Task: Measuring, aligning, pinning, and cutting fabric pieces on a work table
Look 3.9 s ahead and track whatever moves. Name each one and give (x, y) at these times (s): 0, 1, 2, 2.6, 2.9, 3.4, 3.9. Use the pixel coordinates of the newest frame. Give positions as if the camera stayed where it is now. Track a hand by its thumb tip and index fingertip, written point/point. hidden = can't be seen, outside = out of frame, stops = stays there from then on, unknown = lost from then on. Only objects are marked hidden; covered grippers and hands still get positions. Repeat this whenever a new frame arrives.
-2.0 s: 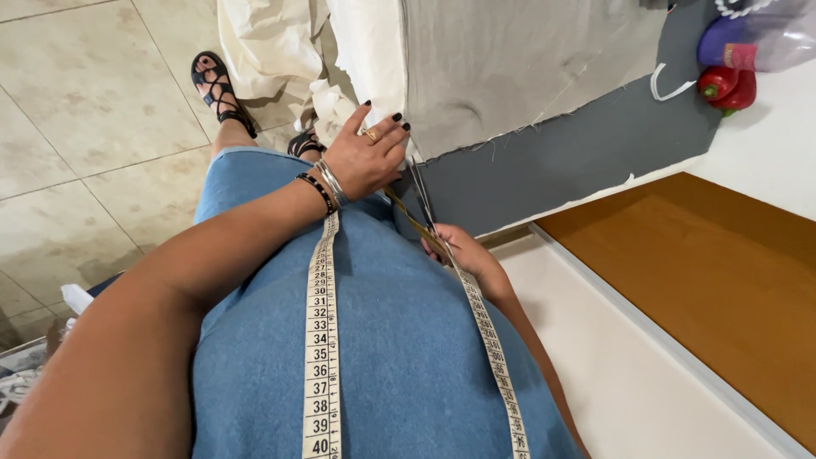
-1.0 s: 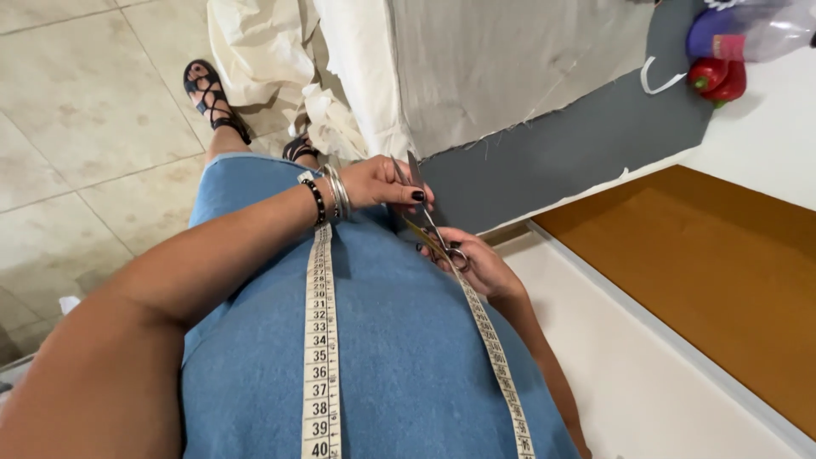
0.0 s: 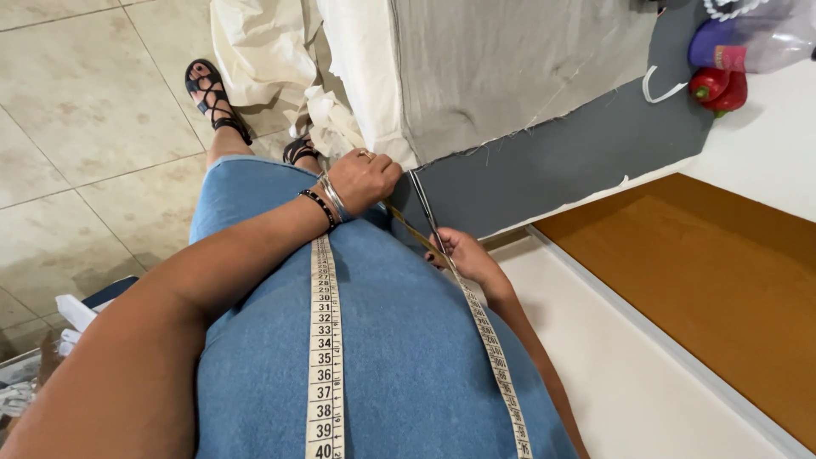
metal scissors: (427, 214) (417, 196) stops
cream-white fabric: (366, 77) (356, 60) outside (353, 57) (350, 68) stops
right hand: (423, 260)/(428, 247) (405, 239)/(413, 229) (408, 234)/(411, 222) (400, 238)/(408, 229) stops

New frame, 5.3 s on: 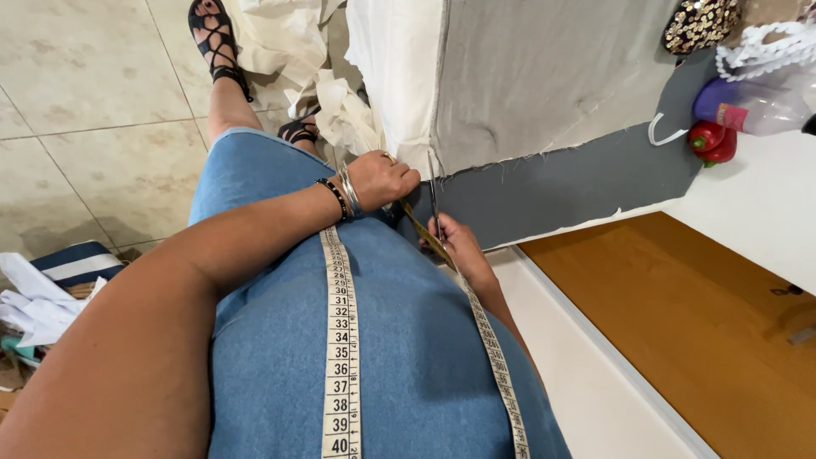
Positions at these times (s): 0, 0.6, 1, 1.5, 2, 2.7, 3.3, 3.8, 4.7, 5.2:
metal scissors: (435, 199) (435, 200) (433, 185) (433, 186) (431, 167) (429, 166) (431, 149) (433, 127) (433, 109) (438, 80)
cream-white fabric: (398, 77) (399, 76) (399, 75) (399, 72) (398, 58) (401, 33) (401, 15) (399, 7) outside outside
left hand: (409, 173)/(401, 182) (412, 173)/(403, 181) (413, 172)/(403, 180) (414, 172)/(404, 179) (409, 175)/(409, 176) (402, 190)/(415, 188) stops
right hand: (414, 239)/(426, 236) (416, 240)/(427, 240) (421, 221)/(427, 219) (417, 218)/(425, 217) (411, 206)/(424, 203) (407, 203)/(419, 205) (409, 184)/(421, 186) (410, 164)/(423, 167) (409, 144)/(420, 145) (414, 120)/(427, 125)

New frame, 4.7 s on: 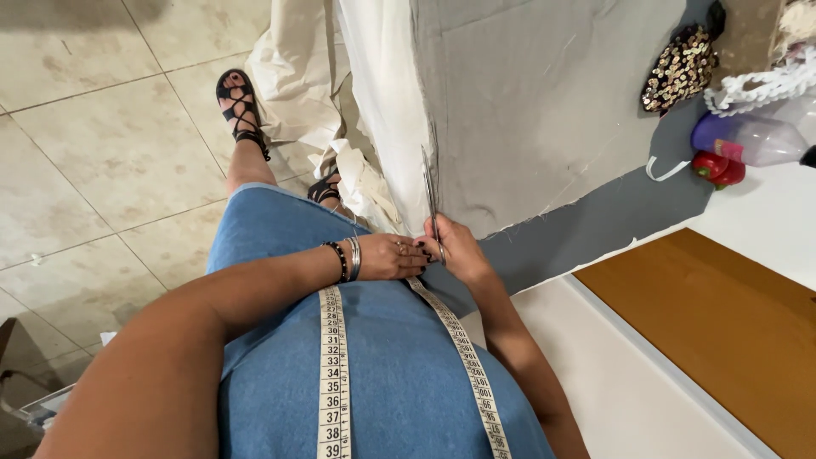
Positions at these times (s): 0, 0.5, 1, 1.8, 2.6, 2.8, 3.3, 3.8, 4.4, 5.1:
metal scissors: (432, 204) (432, 186) (431, 180) (423, 145) (418, 125) (415, 117) (412, 97) (408, 69) (405, 41) (391, 4)
cream-white fabric: (385, 102) (383, 92) (383, 86) (381, 68) (378, 46) (376, 46) (379, 44) (379, 42) (381, 35) (374, 18)
right hand: (416, 238)/(426, 235) (415, 226)/(429, 223) (415, 215)/(429, 216) (405, 185)/(420, 187) (395, 166)/(413, 173) (394, 160)/(409, 168) (389, 144)/(407, 152) (384, 117)/(405, 127) (380, 91)/(400, 102) (379, 53)/(395, 70)

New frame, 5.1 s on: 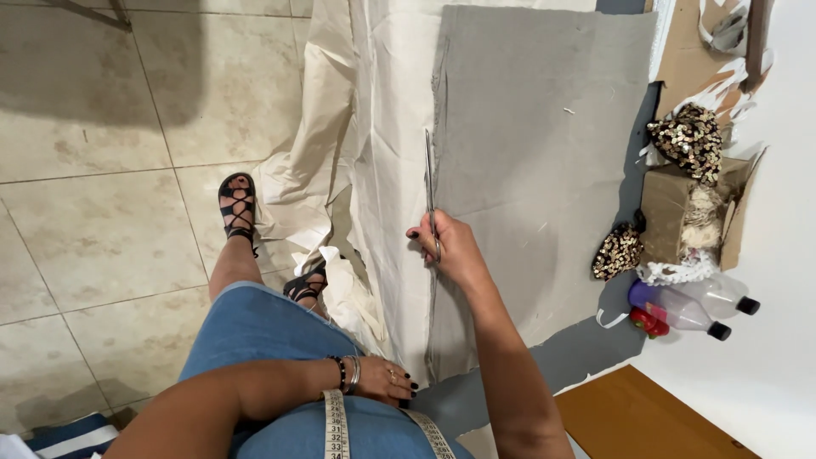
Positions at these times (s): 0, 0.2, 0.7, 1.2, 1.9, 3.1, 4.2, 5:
metal scissors: (431, 195) (432, 181) (428, 160) (431, 143) (434, 106) (432, 92) (468, 110) (468, 104)
cream-white fabric: (389, 166) (388, 167) (388, 166) (391, 162) (391, 155) (392, 156) outside outside
left hand: (397, 406)/(414, 396) (396, 407)/(414, 398) (396, 406)/(413, 398) (401, 405)/(416, 395) (403, 403)/(418, 395) (402, 400)/(417, 398) (286, 304)/(303, 303) outside
right hand: (416, 226)/(427, 240) (419, 202)/(426, 226) (415, 189)/(423, 207) (416, 165)/(414, 189) (417, 133)/(425, 154) (415, 116)/(417, 135) (438, 138)/(466, 149) (434, 125)/(459, 139)

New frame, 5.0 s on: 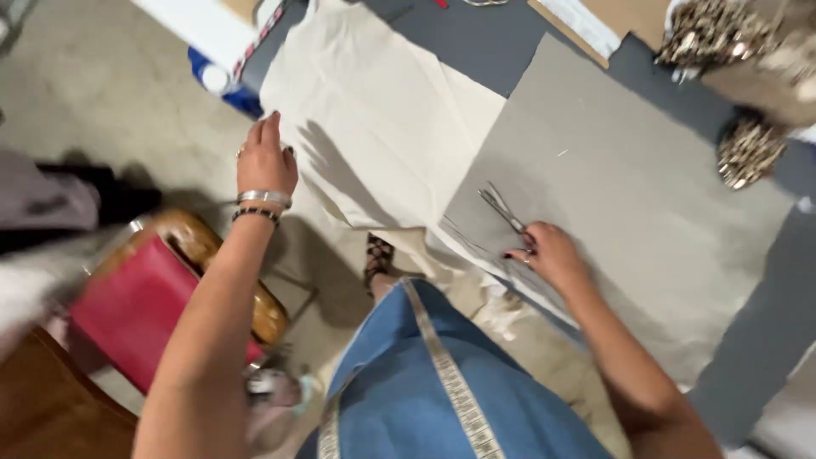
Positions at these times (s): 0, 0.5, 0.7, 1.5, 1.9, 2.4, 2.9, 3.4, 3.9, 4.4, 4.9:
metal scissors: (513, 221) (544, 212) (553, 197) (559, 186) (517, 224) (399, 237) (395, 239) (394, 236) (397, 232) (401, 226) (402, 222)
cream-white fabric: (380, 140) (377, 122) (386, 100) (376, 53) (375, 41) stops
left hand: (287, 153)/(276, 113) (319, 45)/(305, 39) outside (409, 110)/(429, 90) (419, 115)/(442, 89) (416, 117)/(441, 93) stops
right hand: (506, 254)/(527, 242) (519, 233)/(538, 235) (527, 212)/(545, 221) (527, 186)/(566, 202) (475, 229)/(487, 230) (371, 255)/(374, 268) (367, 261)/(372, 269) (362, 246)/(374, 266) (369, 240)/(382, 258) (369, 232)/(381, 250) (371, 230)/(376, 244)

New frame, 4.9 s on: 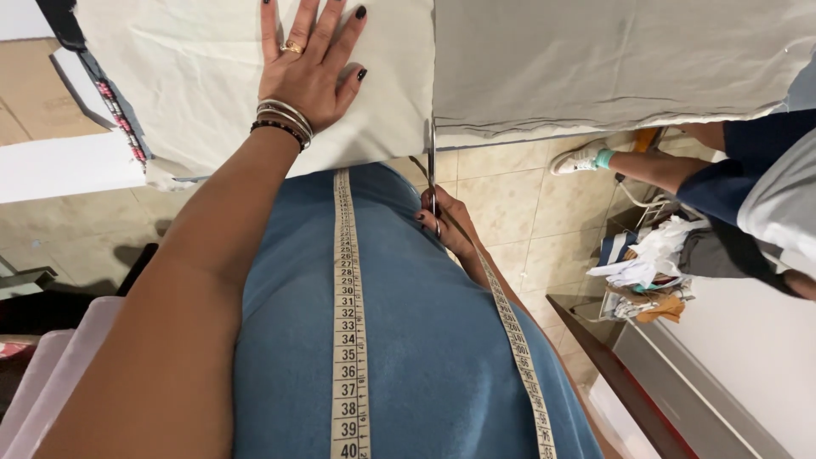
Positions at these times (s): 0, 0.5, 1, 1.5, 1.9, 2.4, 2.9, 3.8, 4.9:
metal scissors: (433, 175) (433, 174) (434, 176) (435, 159) (434, 155) (436, 146) (434, 124) (435, 96) (432, 58)
right hand: (415, 212)/(427, 212) (416, 210)/(426, 211) (415, 208)/(427, 211) (414, 196)/(429, 197) (415, 194)/(431, 197) (421, 182)/(429, 185) (422, 169)/(422, 165) (415, 146)/(421, 146) (413, 112)/(418, 109)

